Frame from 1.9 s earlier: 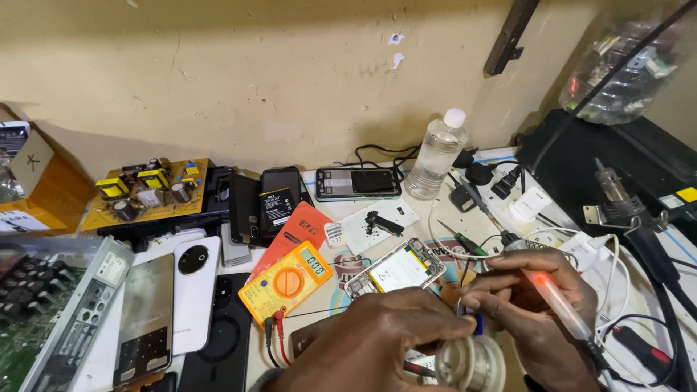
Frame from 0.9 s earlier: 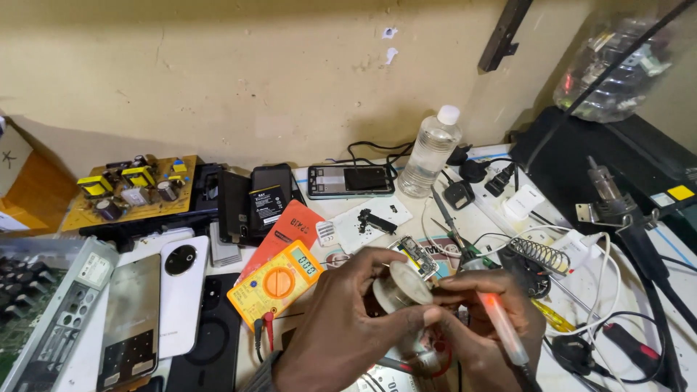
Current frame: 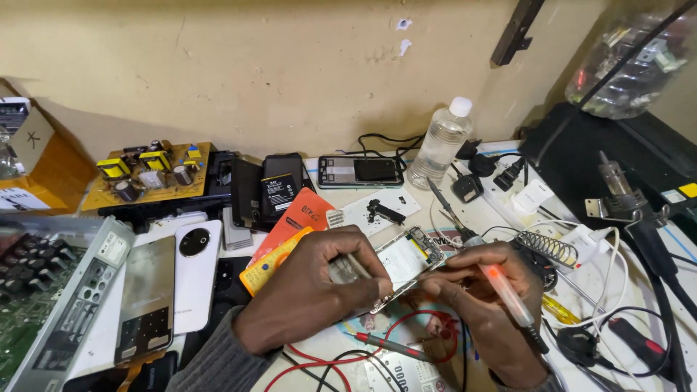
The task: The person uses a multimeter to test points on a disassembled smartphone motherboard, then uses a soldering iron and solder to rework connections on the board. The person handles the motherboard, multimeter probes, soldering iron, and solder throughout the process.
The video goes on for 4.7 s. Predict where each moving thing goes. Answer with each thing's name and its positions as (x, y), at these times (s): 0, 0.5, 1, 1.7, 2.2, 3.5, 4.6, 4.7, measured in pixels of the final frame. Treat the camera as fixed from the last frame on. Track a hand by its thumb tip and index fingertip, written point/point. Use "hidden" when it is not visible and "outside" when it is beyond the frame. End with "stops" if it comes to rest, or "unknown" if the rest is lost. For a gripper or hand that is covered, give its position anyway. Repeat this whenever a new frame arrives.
disassembled smartphone with exposed board: (401, 267) (401, 263) (400, 262) (421, 239) stops
spool of solder wire: (348, 272) (347, 270) (355, 279) (365, 291) (374, 291) (378, 296) stops
soldering iron with clear orange handle: (495, 279) (501, 274) (467, 255) (508, 234) (535, 241) (536, 304) stops
left hand: (394, 281)/(382, 289) (375, 272)/(377, 285) (378, 265)/(371, 272) (399, 270)/(383, 276) (398, 276)/(386, 283) (402, 279)/(390, 286) stops
right hand: (426, 283)/(453, 266) (438, 272)/(460, 264) (431, 271)/(447, 249) (444, 230)/(478, 218) (523, 235)/(523, 200) (511, 293)/(508, 282) stops

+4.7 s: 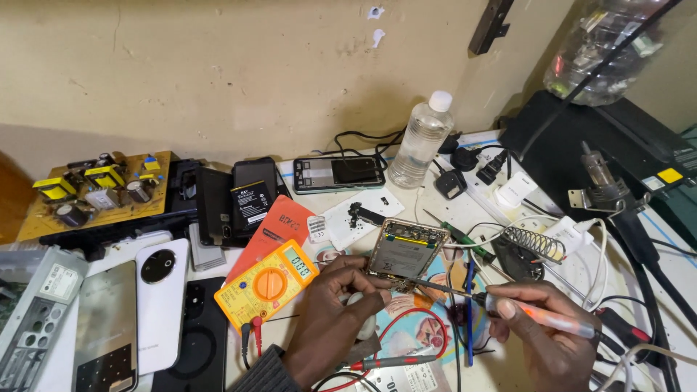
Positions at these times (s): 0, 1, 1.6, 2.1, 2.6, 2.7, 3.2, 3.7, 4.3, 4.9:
soldering iron with clear orange handle: (526, 311) (525, 311) (518, 314) (512, 311) stops
left hand: (386, 297)/(374, 306) (384, 294)/(373, 306) (377, 291)/(364, 299) stops
right hand: (503, 304)/(497, 289) (503, 303)/(494, 289) (491, 303)/(484, 289) (482, 298)/(475, 289) (478, 297)/(474, 289) (477, 299)/(474, 290) (478, 300)/(471, 292) (479, 305)/(470, 293) (482, 301)/(476, 294) (482, 301)/(476, 292)

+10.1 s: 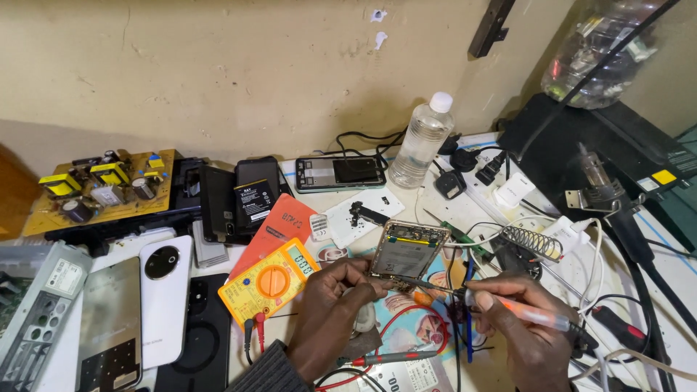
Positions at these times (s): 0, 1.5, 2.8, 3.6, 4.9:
disassembled smartphone with exposed board: (407, 254) (409, 254) (409, 253) (412, 257) (393, 243)
soldering iron with clear orange handle: (511, 308) (530, 309) (563, 311) (624, 283) (610, 282)
left hand: (384, 285)/(366, 298) (383, 289)/(368, 299) (384, 289)/(369, 299) (386, 288)/(369, 300) (373, 265)/(369, 275)
right hand: (484, 294)/(476, 285) (502, 294)/(494, 288) (545, 298)/(534, 287) (591, 260)/(598, 266) (407, 238)/(414, 227)

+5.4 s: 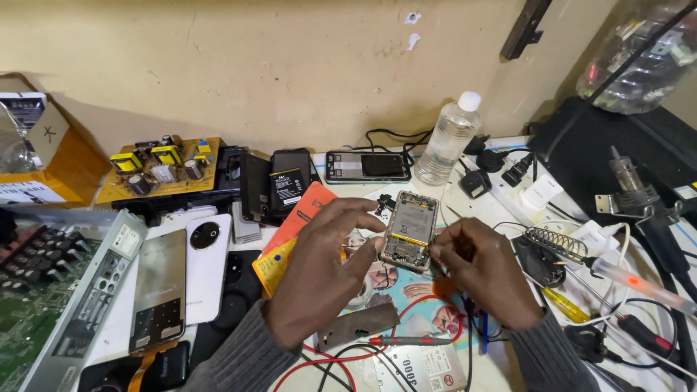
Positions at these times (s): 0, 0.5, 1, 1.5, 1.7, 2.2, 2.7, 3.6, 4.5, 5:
disassembled smartphone with exposed board: (411, 231) (426, 222) (426, 222) (426, 222) (426, 222) (426, 222) (426, 222) (426, 222) (436, 213) (432, 207)
spool of solder wire: (355, 246) (370, 264) (353, 280) stops
red-tipped multimeter probe with red lead: (409, 341) (425, 367) (506, 313) (469, 296) (465, 278) (451, 305) (443, 322) (468, 307) (457, 238) (457, 237)
gray multimeter probe with black lead: hidden hidden hidden hidden hidden (413, 314) (423, 307) (435, 298) (404, 210) (402, 206)
left hand: (379, 240)/(384, 235) (404, 261)/(411, 261) (448, 296)/(472, 287) (422, 260)/(429, 244) (389, 210)/(396, 201) (369, 192)/(369, 181) (384, 310)/(407, 298) (417, 311)/(442, 283) (415, 212)/(424, 215) (415, 206)/(423, 208)
right hand: (432, 253)/(435, 254) (440, 356)/(437, 347) (518, 344)/(511, 309) (474, 308)/(461, 304) (470, 287)/(460, 288) (434, 329)/(437, 308) (443, 336)/(453, 337) (443, 319)/(462, 337) (439, 262)/(435, 235) (436, 263)/(439, 236)

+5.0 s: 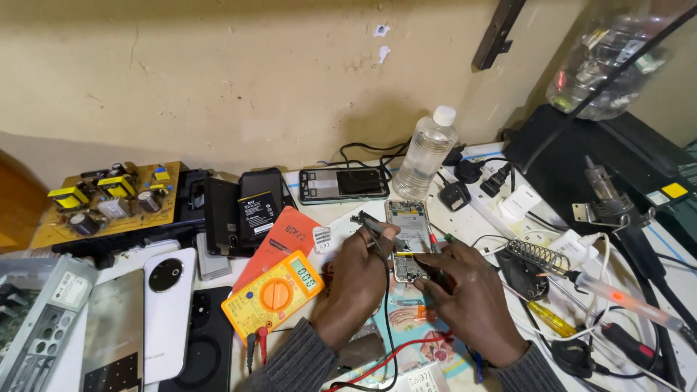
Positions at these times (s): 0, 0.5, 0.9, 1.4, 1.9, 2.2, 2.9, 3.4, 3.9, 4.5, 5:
disassembled smartphone with exposed board: (409, 240) (413, 237) (419, 236) (425, 236) (439, 235) (439, 232) (431, 232) stops
red-tipped multimeter probe with red lead: (438, 255) (459, 257) (457, 253) (465, 256) (464, 251) (463, 249) (462, 249) (499, 252) (494, 294) (476, 291) (477, 289)
gray multimeter probe with black lead: (379, 229) (386, 236) (388, 235) (398, 241) (380, 232) (373, 245) (374, 251) stops
left hand: (392, 229)/(401, 228) (393, 231)/(404, 231) (392, 230)/(405, 229) (404, 234)/(416, 238) (385, 227)/(403, 234) (405, 247)/(401, 235) (404, 248)/(409, 248) stops
right hand: (418, 284)/(420, 255) (425, 275)/(428, 247) (429, 272)/(436, 235) (429, 274)/(445, 230) (434, 268)/(443, 229) (431, 266)/(441, 232) (434, 264)/(449, 225) (484, 254)/(496, 217) (468, 265)/(471, 254) (444, 270)/(455, 276) (444, 269)/(455, 277)

